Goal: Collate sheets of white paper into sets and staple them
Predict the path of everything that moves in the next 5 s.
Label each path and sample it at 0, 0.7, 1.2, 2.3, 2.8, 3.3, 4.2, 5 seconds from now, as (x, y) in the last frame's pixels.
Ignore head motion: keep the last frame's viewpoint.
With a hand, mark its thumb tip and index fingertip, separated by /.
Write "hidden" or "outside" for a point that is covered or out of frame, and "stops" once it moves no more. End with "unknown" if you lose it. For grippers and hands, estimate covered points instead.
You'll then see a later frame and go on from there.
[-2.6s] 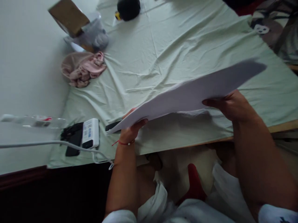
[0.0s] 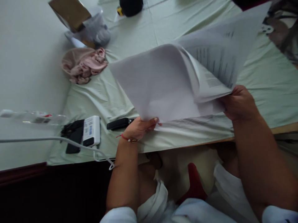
stack of white paper sheets: (179, 81) (179, 84) (177, 81) (179, 90) (177, 86) (161, 100) (160, 97) (185, 82)
black stapler: (119, 124) (119, 124) (119, 124) (119, 124) (119, 124) (119, 124) (126, 122) (119, 124)
left hand: (161, 118)/(158, 125) (160, 124)/(153, 128) (153, 116)/(144, 122) (143, 109)/(139, 119) (106, 116)/(113, 123) (111, 117)/(115, 116) (122, 117)/(121, 110) (125, 115)/(132, 112)
right hand: (207, 94)/(214, 93) (206, 92)/(212, 93) (201, 98)/(206, 96) (200, 101)/(202, 105) (194, 102)/(201, 102) (176, 109)/(183, 112) (175, 106)/(180, 109) (206, 94)/(213, 93)

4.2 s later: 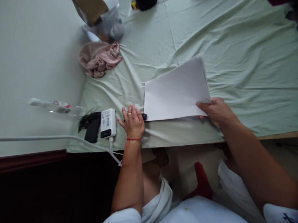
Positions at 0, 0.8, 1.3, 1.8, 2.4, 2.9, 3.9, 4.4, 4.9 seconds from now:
stack of white paper sheets: (177, 94) (205, 79) (203, 90) (209, 86) (217, 83) (212, 89) (212, 95) (209, 103) (206, 101)
left hand: (137, 111)/(135, 105) (146, 109)/(150, 107) (169, 106)/(166, 114) (171, 103)/(168, 114) (178, 104)/(170, 113) (167, 94)/(175, 102) (173, 111)/(166, 106) (171, 113)/(164, 108) (175, 112)/(169, 112)
right hand: (192, 104)/(197, 106) (228, 92)/(235, 91) (231, 92)/(232, 92) (238, 89)/(239, 89) (244, 87)/(249, 86) (243, 92)/(244, 91) (235, 102)/(237, 96) (232, 104)/(236, 98) (226, 103)/(231, 99)

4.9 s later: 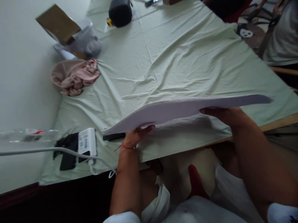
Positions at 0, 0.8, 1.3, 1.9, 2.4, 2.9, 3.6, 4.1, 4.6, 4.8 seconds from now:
stack of white paper sheets: (182, 110) (176, 98) (180, 93) (170, 96) (163, 98) (166, 101) (181, 85) (162, 105) (156, 110) (155, 107)
black stapler: (115, 136) (115, 136) (115, 136) (115, 136) (115, 136) (115, 136) (115, 136) (115, 136) (120, 133) (121, 132)
left hand: (155, 123)/(150, 123) (155, 119)/(150, 112) (158, 124)/(154, 133) (157, 128)/(152, 127) (152, 129)/(146, 125) (151, 131)/(145, 132) (138, 123)/(137, 124) (101, 128)/(104, 127) (113, 124)/(115, 125) (117, 124)/(119, 125)
right hand: (198, 110)/(203, 106) (201, 100)/(205, 104) (206, 95)/(208, 100) (202, 95)/(205, 104) (198, 103)/(205, 114) (193, 112)/(194, 111) (199, 103)/(204, 103) (180, 113)/(185, 115) (172, 116)/(179, 118) (172, 115)/(178, 116)

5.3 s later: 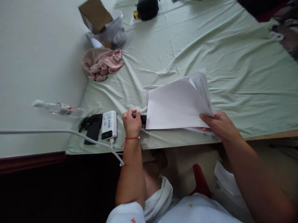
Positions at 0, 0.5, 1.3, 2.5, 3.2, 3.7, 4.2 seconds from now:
stack of white paper sheets: (179, 104) (186, 100) (188, 97) (199, 90) (205, 94) (202, 93) (205, 91)
black stapler: (142, 118) (151, 117) (155, 119) (141, 117) stops
left hand: (137, 111)/(138, 113) (146, 110)/(147, 113) (150, 111)/(149, 106) (150, 102)/(154, 108) (170, 107)/(166, 111) (167, 105)/(161, 113) (167, 103)/(162, 112)
right hand: (194, 115)/(199, 120) (202, 112)/(209, 118) (203, 110)/(207, 115) (216, 112)/(223, 108) (227, 103)/(230, 107) (225, 103)/(229, 106) (227, 101)/(234, 107)

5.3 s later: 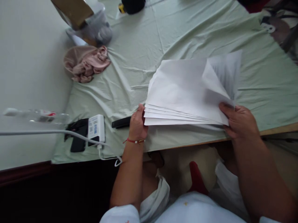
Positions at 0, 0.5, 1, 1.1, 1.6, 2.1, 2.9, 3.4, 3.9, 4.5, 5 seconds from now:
stack of white paper sheets: (191, 92) (189, 95) (189, 95) (190, 97) (191, 89) (197, 121) (198, 110) (196, 104) (185, 97) (181, 99) (177, 91)
left hand: (144, 100)/(147, 111) (151, 105)/(149, 109) (149, 105)/(149, 108) (144, 102)/(148, 109) (151, 110)/(144, 114) (157, 124)/(156, 116) (160, 128)/(160, 120) (159, 122)/(156, 124) (157, 117)/(155, 113) (153, 115)/(154, 115) (154, 126)/(152, 134)
right hand: (214, 102)/(222, 108) (214, 101)/(220, 107) (218, 99)/(223, 110) (219, 102)/(224, 111) (221, 107)/(228, 101) (216, 118)/(219, 116) (209, 117)/(218, 112) (207, 114)/(216, 111) (205, 113)/(210, 117) (204, 112)/(207, 110) (200, 110)/(209, 109)

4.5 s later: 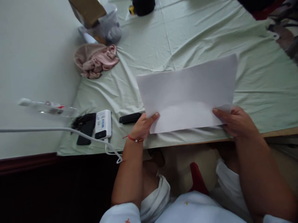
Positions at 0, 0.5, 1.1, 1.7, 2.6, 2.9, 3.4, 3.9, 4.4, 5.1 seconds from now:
stack of white paper sheets: (189, 97) (186, 89) (179, 98) (185, 92) (180, 97) (179, 97) (190, 90) (207, 89) (218, 91) (217, 86)
black stapler: (131, 118) (131, 118) (131, 118) (131, 118) (140, 119) (142, 120) (134, 117) stops
left hand: (161, 112)/(161, 112) (162, 122)/(159, 130) (154, 123)/(147, 134) (122, 111)/(125, 113) (137, 113)/(142, 110) (140, 114)/(145, 112) (128, 106)/(131, 105) (169, 110)/(167, 108) (179, 107)/(172, 114) (170, 103)/(165, 114)
right hand: (211, 111)/(213, 109) (208, 108)/(216, 108) (199, 112)/(206, 115) (198, 109)/(209, 113) (194, 112)/(203, 116) (193, 112)/(200, 114) (207, 106)/(215, 106) (228, 106)/(232, 105) (241, 105)/(244, 104) (235, 103)/(243, 105)

